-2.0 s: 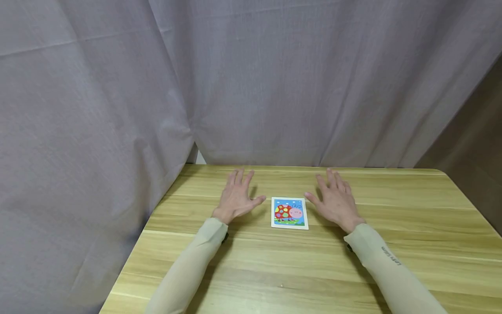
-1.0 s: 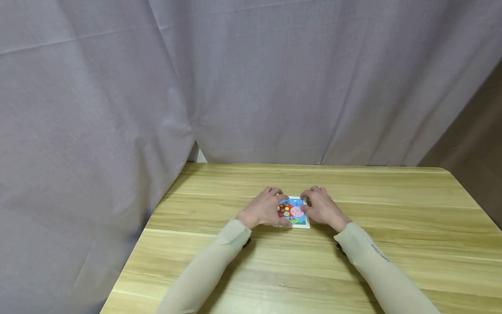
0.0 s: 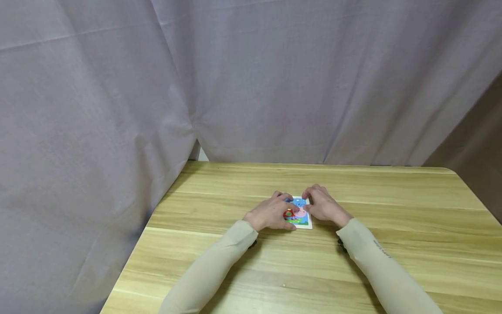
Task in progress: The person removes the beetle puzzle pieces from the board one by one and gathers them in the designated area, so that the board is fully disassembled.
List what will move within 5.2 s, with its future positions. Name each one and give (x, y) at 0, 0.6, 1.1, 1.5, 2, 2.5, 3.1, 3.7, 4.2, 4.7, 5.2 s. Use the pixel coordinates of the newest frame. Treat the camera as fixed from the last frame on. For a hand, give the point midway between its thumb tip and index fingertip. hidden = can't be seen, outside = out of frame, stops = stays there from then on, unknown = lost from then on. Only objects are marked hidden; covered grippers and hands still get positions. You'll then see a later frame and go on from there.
blue sky corner puzzle piece: (301, 202) (300, 202) (301, 201) (303, 200) (318, 199) (336, 200) (354, 201) (360, 201) stops
left hand: (305, 219) (305, 219) (305, 219) (304, 217) (304, 216) (295, 211) (291, 211) stops
right hand: (312, 204) (311, 202) (311, 202) (312, 201) (326, 200) (343, 200) (363, 201) (368, 201) (369, 202) (351, 200) (323, 208)

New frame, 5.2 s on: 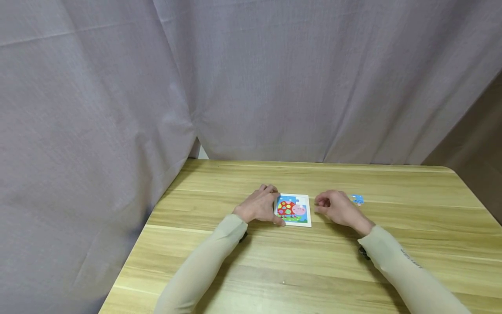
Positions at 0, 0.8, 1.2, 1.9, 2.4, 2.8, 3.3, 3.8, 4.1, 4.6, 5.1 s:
pink beetle face puzzle piece: (300, 210) (300, 210) (300, 210) (300, 208) (301, 209) (301, 208) (300, 207) (301, 207) (302, 207) (319, 206) (339, 207)
left hand: (290, 209) (292, 210) (297, 215) (297, 215) (299, 219) (300, 220) (300, 217) (293, 212) stops
right hand: (322, 206) (311, 209) (311, 210) (310, 205) (311, 204) (311, 204) (310, 209) (309, 209) (313, 208) (328, 207) (348, 209)

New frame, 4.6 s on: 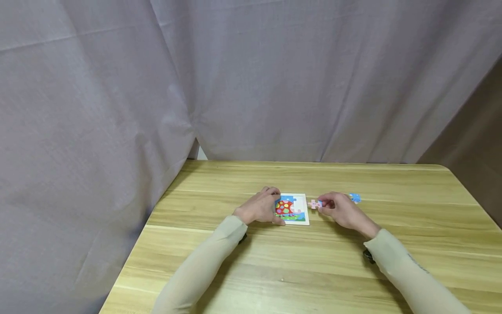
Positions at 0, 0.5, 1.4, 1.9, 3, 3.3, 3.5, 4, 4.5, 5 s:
pink beetle face puzzle piece: (316, 204) (336, 205) (358, 210) stops
right hand: (325, 205) (345, 207) (366, 211) (367, 211) (331, 213) (317, 214) (312, 216) stops

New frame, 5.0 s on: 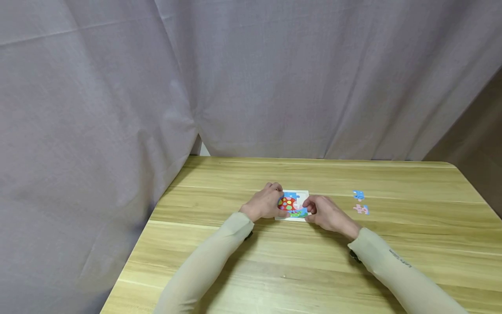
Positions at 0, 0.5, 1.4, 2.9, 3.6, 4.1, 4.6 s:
blue and green corner puzzle piece: (303, 212) (305, 211) (338, 215) (367, 224) stops
right hand: (312, 215) (314, 214) (347, 217) (377, 225) (365, 215) (332, 204) (310, 198)

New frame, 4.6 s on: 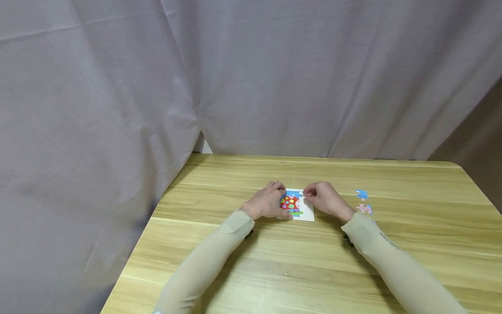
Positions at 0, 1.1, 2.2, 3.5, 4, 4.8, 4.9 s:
blue sky edge puzzle piece: (294, 194) (295, 194) (294, 192) (327, 191) (342, 190) stops
right hand: (312, 197) (309, 195) (308, 194) (341, 193) (355, 192) stops

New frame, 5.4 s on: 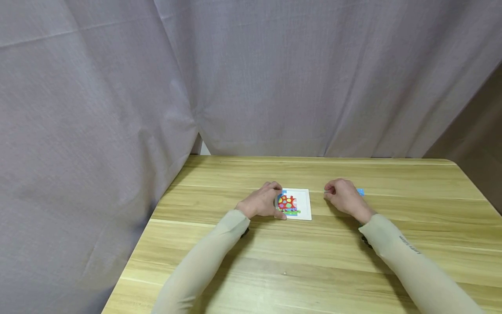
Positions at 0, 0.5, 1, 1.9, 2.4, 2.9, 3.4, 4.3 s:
right hand: (331, 192) (310, 199) (303, 203) stops

